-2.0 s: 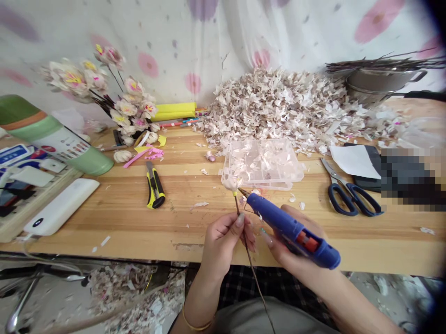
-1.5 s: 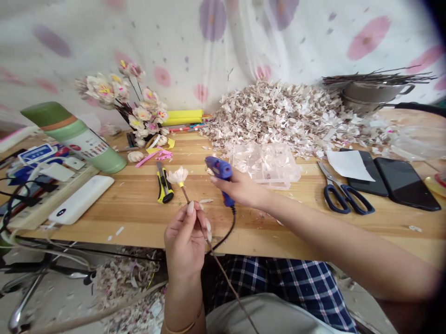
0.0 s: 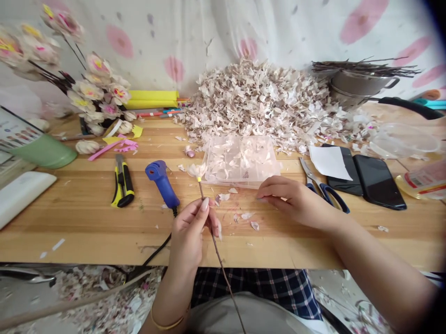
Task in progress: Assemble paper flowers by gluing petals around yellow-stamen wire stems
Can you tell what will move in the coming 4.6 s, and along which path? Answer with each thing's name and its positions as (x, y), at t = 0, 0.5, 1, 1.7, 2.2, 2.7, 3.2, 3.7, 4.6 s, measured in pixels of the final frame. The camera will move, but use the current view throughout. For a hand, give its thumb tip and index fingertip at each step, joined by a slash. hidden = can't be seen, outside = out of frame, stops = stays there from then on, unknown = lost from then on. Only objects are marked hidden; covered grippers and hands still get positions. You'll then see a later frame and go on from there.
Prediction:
white flower with yellow stamen on a brown stem: (198, 174) (197, 176) (196, 175) (204, 172) (209, 173) (213, 172) (214, 172) (228, 176) (241, 177)
small white petal: (233, 190) (233, 190) (232, 192) (229, 196) (230, 201) (230, 199) (231, 196) (235, 206) (249, 178)
left hand: (210, 202)/(215, 206) (209, 204)/(215, 208) (207, 204)/(214, 209) (223, 204)/(228, 200) (226, 205)/(230, 199) (229, 203)/(230, 200) (230, 204)/(232, 200) (239, 210)/(243, 207) (245, 209)/(252, 215)
right hand: (266, 196)/(255, 202) (248, 202)/(236, 196) (240, 197)/(239, 199) (234, 203)/(233, 200) (236, 205)/(232, 202) (238, 203)/(233, 203) (236, 205)/(238, 192) (237, 203)/(243, 202) (249, 182)/(254, 182)

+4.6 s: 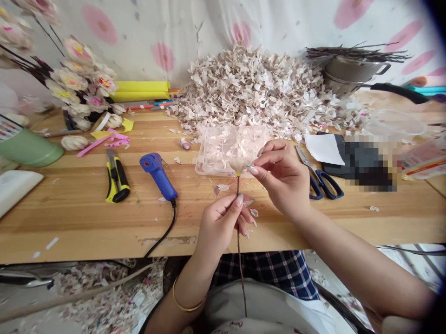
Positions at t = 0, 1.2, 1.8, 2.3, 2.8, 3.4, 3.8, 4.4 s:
right hand: (248, 168)/(253, 167) (242, 165)/(247, 166) (253, 175)/(251, 174) (252, 172)/(245, 170) (253, 174)/(244, 171) (251, 179)/(242, 176) (253, 178)/(244, 176) (258, 175)/(249, 173)

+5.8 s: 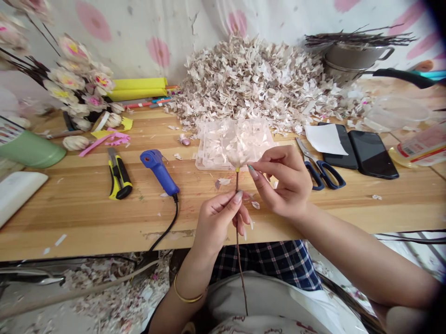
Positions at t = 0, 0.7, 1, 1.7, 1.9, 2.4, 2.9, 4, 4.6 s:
right hand: (255, 171)/(249, 170) (252, 172)/(246, 172) (257, 174)/(249, 174) (255, 176)/(246, 175) (256, 172)/(244, 170) (258, 169)/(250, 167) (256, 171)/(247, 169) (252, 177)/(267, 167) (254, 175)/(267, 168)

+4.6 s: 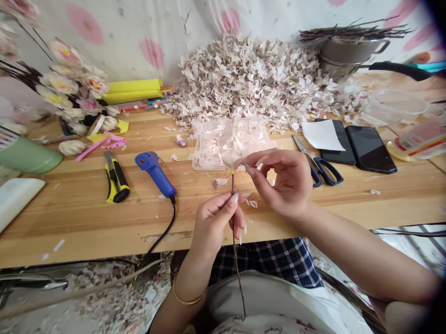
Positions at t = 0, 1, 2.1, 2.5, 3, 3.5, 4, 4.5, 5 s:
white flower with yellow stamen on a brown stem: (233, 162) (233, 162) (234, 167) (240, 217) (256, 232) (272, 262) (277, 274) (274, 264) (272, 247)
scissors with dark blue handles: (315, 163) (315, 163) (315, 163) (315, 163) (315, 163) (312, 162) (313, 167) (310, 199) (305, 265)
left hand: (238, 195)/(246, 204) (238, 196)/(245, 204) (240, 210)/(251, 214) (249, 247)/(260, 251) (261, 253)/(266, 254) (262, 258)/(265, 265) (267, 261)/(259, 263) (247, 247)/(266, 264) (269, 253)/(269, 255)
right hand: (250, 175)/(261, 167) (256, 167)/(273, 162) (311, 120)/(317, 132) (337, 110)/(329, 153) (314, 182)/(281, 168) (306, 170)/(314, 161) (314, 178)/(326, 181) unknown

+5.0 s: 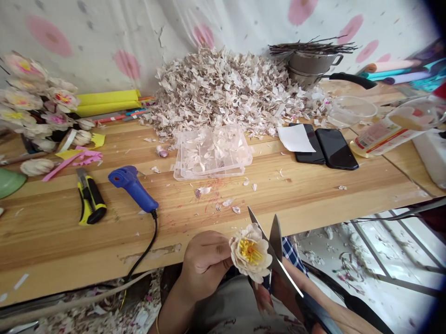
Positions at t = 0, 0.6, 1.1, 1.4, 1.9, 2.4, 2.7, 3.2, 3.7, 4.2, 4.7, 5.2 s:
white flower with yellow stamen on a brown stem: (251, 252) (257, 252) (258, 253) (259, 250) (258, 249) (255, 247) (253, 246) (252, 245) (244, 254) (242, 253) (244, 252) (247, 253)
scissors with dark blue handles: (280, 266) (280, 262) (281, 261) (282, 260) (281, 258) (281, 257) (282, 259) (281, 260) (315, 204) (299, 188) stops
left hand: (247, 259)/(248, 261) (246, 254)/(249, 258) (245, 251)/(248, 262) (247, 252)/(252, 258) (243, 251)/(248, 259) (243, 252)/(249, 257) (242, 251)/(248, 260) (241, 250)/(246, 262) (235, 260)/(242, 263) (236, 264)/(241, 263) (235, 259)/(243, 261) (232, 258)/(243, 258)
right hand: outside/(252, 292) outside/(266, 287) outside/(268, 285) (315, 326)/(273, 283) (309, 328)/(280, 288) (311, 325)/(279, 289) (314, 323)/(280, 288) (314, 318)/(284, 288) (306, 225)/(313, 210) (306, 199)/(308, 197) (280, 203)/(280, 226) (255, 208)/(276, 237)

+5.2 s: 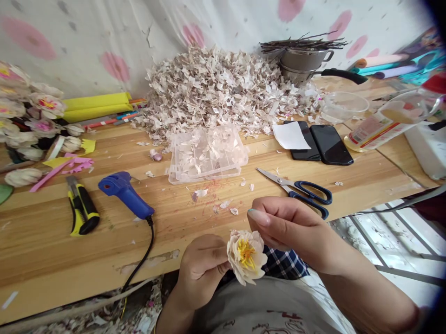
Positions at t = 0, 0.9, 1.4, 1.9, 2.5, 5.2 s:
white flower with yellow stamen on a brown stem: (246, 256) (244, 257) (246, 258) (247, 258) (222, 219) hidden
left hand: (231, 262)/(242, 262) (232, 261)/(238, 261) (232, 267)/(236, 256) (233, 266)/(241, 263) (226, 253)/(237, 254) unknown
right hand: (250, 213)/(274, 240) (263, 241)/(272, 261) (266, 247)/(273, 265) (286, 228)/(302, 260) (259, 224)/(247, 223) (256, 288)/(241, 234)

